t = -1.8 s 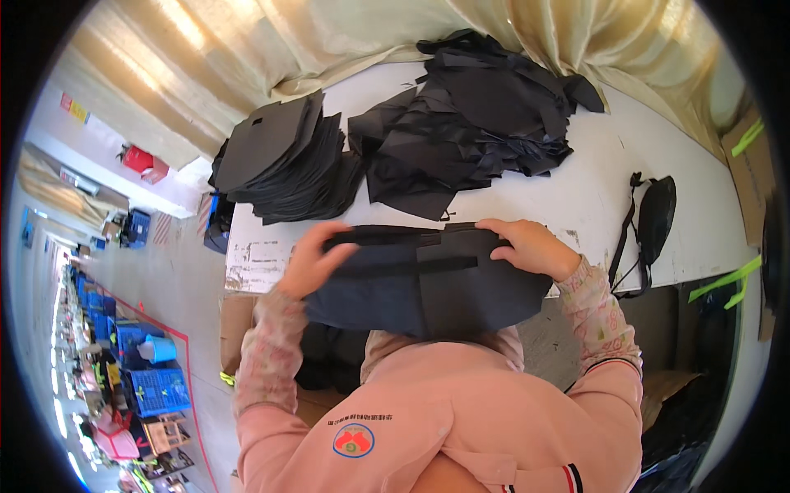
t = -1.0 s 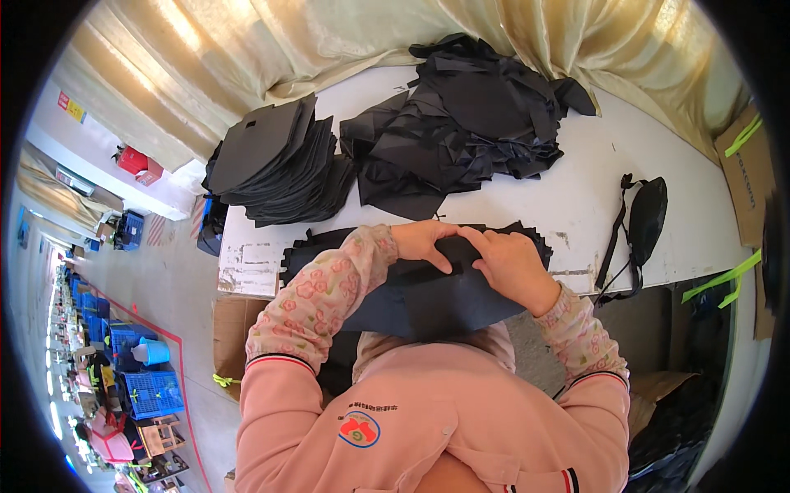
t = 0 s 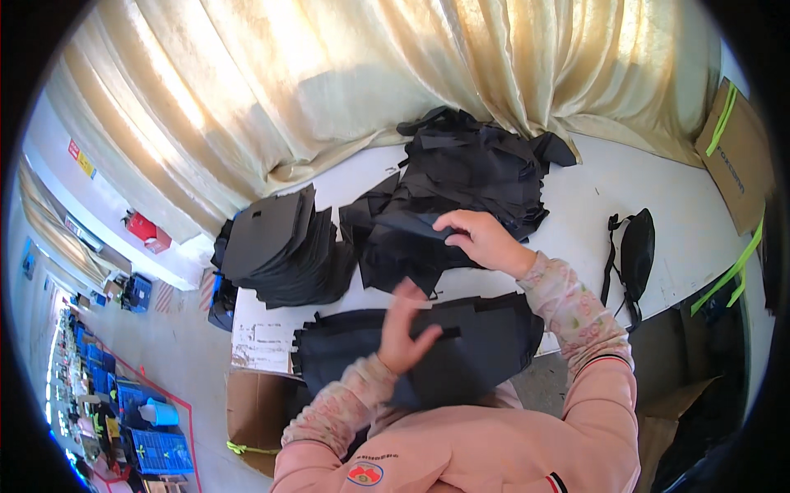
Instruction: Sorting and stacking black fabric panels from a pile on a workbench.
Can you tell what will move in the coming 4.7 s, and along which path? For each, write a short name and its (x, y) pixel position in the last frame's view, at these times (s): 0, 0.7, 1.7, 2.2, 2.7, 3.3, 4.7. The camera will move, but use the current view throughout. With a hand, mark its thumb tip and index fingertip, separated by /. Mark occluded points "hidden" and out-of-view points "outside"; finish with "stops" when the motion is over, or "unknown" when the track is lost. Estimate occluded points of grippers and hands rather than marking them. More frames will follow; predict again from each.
long black fabric panel with strap: (413, 232) (387, 284) (356, 293) (414, 319) (393, 295) (330, 342) (403, 354)
left hand: (439, 334)/(427, 297) (360, 261)/(358, 246) (271, 289)/(266, 278) (405, 321)/(394, 304) (399, 300)/(381, 290) (264, 330)/(257, 314) (300, 348)/(298, 335)
right hand: (453, 241)/(444, 228) (446, 305)/(436, 263) (435, 284)/(436, 280) (417, 280)/(416, 270) (414, 286)/(387, 274) (435, 332)/(428, 325) unknown

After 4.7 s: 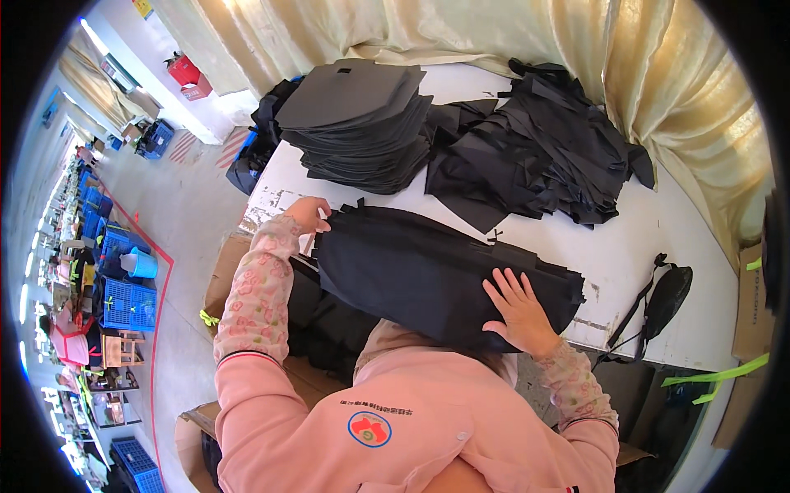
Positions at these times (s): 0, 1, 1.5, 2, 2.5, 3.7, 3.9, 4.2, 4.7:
long black fabric panel with strap: (432, 277) (366, 297) (387, 284) (447, 276) (338, 261) (400, 275) (404, 276) (457, 300) (457, 300)
stiff dark slotted panel: (342, 94) (343, 88) (322, 47) (439, 212) (475, 269) (486, 297) (507, 304) (512, 307) (507, 311)
left hand: (327, 231)/(329, 217) (359, 113)/(346, 103) (307, 106)/(304, 86) (382, 259)/(394, 237) (406, 298)/(438, 271) (269, 175)/(280, 173) (252, 194)/(257, 196) (453, 256)/(460, 220) (501, 290)/(526, 275)

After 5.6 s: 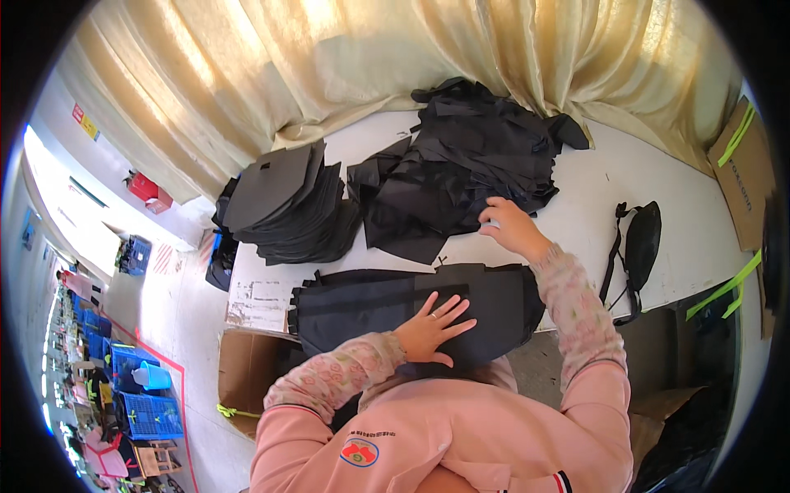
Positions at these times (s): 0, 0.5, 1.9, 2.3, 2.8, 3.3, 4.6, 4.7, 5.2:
long black fabric panel with strap: (467, 216) (408, 214) (385, 239) (375, 230) (403, 335) (404, 321) (364, 323) (364, 322) (380, 320)
stiff dark slotted panel: (265, 187) (265, 187) (265, 187) (265, 187) (265, 187) (265, 187) (276, 180) (275, 179) (367, 230)
left hand: (452, 365)/(476, 323) (406, 251)/(392, 216) (405, 209)/(397, 178) (353, 216)/(353, 195) (277, 319)/(279, 314) (318, 314)/(314, 311) (285, 207)/(270, 193) (285, 205)/(274, 191) (306, 286)/(309, 264)
right hand: (485, 233)/(485, 219) (434, 199)/(418, 192) (419, 195)/(400, 179) (436, 257)/(422, 239) (517, 342)/(508, 324) (502, 284)/(498, 267) (400, 284)/(400, 284) (401, 284)/(401, 284) (406, 244)/(410, 242)

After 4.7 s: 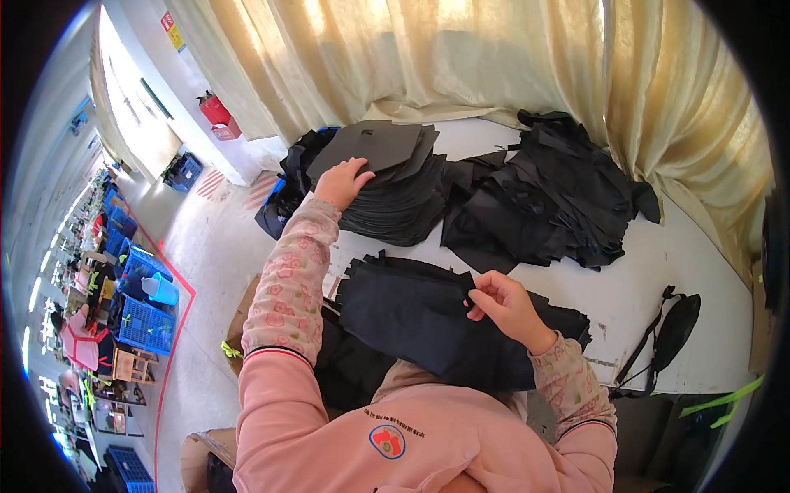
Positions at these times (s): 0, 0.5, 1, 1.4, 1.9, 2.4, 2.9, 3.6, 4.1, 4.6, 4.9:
long black fabric panel with strap: (438, 323) (463, 328) (377, 292) (352, 308) (380, 354) (478, 340) (478, 340) (478, 340) (478, 340) (376, 314) (399, 315)
stiff dark slotted panel: (368, 148) (458, 233) (492, 313) (476, 338) (479, 341) (520, 349) (509, 353) (511, 347) (514, 348) (536, 342) (547, 343)
left hand: (372, 177)/(364, 160) (384, 268)/(393, 247) (429, 361)/(457, 311) (475, 310)/(480, 290) (426, 268)/(424, 262) (364, 266)/(352, 245) (509, 336)/(534, 320) (520, 324)/(540, 293) unknown
right hand: (475, 295)/(474, 294) (495, 259)/(499, 259) (516, 280)/(512, 265) (499, 299)/(491, 287) (523, 312)/(509, 290) (546, 326)/(544, 303) (538, 342)/(536, 300) (543, 332)/(552, 291) (564, 264)/(569, 249) (597, 326)/(588, 326) (621, 330)/(594, 329)

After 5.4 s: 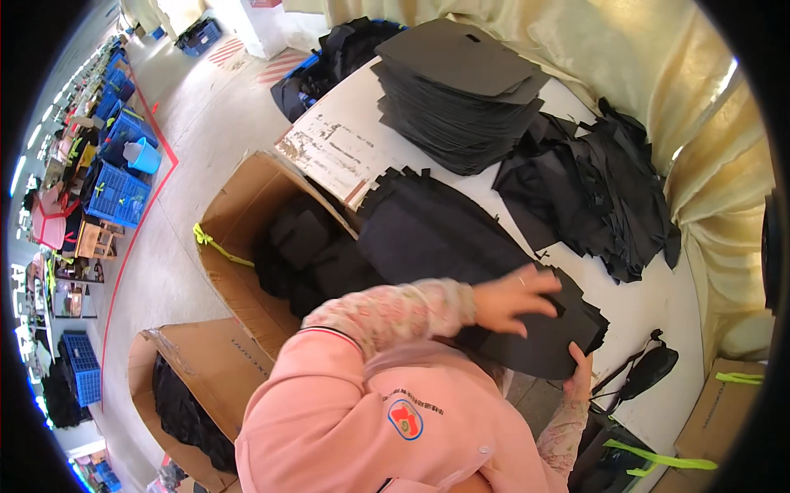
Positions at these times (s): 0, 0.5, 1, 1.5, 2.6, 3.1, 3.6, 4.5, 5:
stack of layered black fabric panels: (481, 269) (485, 290) (452, 269) (330, 307) hidden hidden hidden hidden hidden
long black fabric panel with strap: (438, 244) (467, 284) (336, 268) (255, 324) hidden hidden hidden hidden hidden
stiff dark slotted panel: (543, 327) (544, 325) (493, 281) (333, 302) hidden hidden hidden hidden hidden
long black fabric panel with strap: hidden hidden hidden hidden hidden hidden hidden (583, 228) (490, 249)
left hand: (518, 341)/(553, 313) (438, 245)/(459, 205) (348, 253)/(350, 236) (291, 325)/(287, 316) (350, 274)/(351, 267) (493, 239)/(504, 212) (543, 244)/(542, 199) (537, 249)/(539, 246) (460, 246)/(466, 238)
right hand: (573, 345)/(582, 329) (573, 347)/(582, 332) (528, 297)/(550, 260) (340, 288)/(350, 243) (561, 219)/(568, 210) (632, 203)/(654, 199) (601, 210)/(611, 198) (547, 289)/(550, 286) (520, 322)/(531, 318)

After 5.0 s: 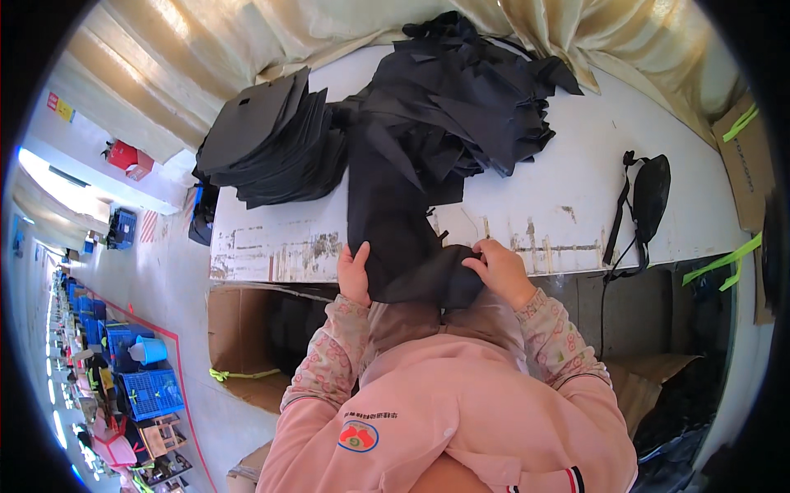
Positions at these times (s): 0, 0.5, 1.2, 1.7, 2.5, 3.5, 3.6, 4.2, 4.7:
long black fabric panel with strap: (393, 228) (386, 237) (460, 261) (419, 258) (413, 255) (411, 256) (410, 256) (414, 256) (417, 255)
left hand: (368, 245)/(371, 235) (371, 261)/(369, 238) (442, 256)/(444, 232) (319, 248)/(316, 227) (295, 231)/(295, 225) (280, 229)/(279, 213) (280, 224)/(279, 212) (312, 232)/(310, 232) (308, 218)/(298, 224)
right hand: (470, 263)/(478, 251) (457, 261)/(460, 250) (549, 255)/(560, 232) (537, 234)/(542, 220) unknown

